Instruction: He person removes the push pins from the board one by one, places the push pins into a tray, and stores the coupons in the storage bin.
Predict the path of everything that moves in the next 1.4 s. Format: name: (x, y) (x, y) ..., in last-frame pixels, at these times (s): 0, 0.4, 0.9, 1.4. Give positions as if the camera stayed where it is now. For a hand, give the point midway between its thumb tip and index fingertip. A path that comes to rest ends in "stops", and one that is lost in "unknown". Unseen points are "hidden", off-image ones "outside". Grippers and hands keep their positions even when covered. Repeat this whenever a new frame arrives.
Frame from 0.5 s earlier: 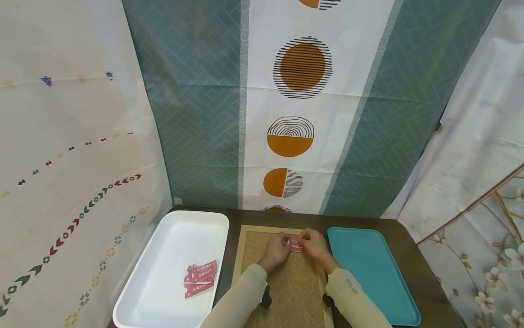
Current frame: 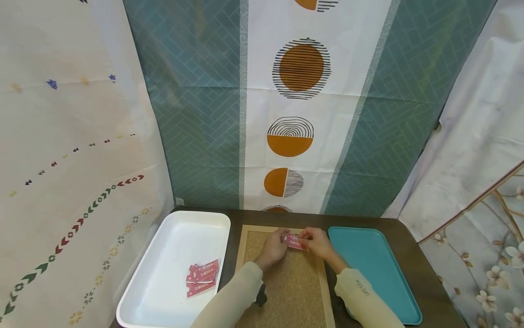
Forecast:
pink coupon: (294, 241) (291, 240) (286, 238) (277, 233)
small push pin: hidden (303, 243) (312, 245) (320, 251)
left hand: (285, 237) (281, 234) (275, 233) (265, 230)
right hand: (298, 241) (300, 243) (310, 246) (318, 252)

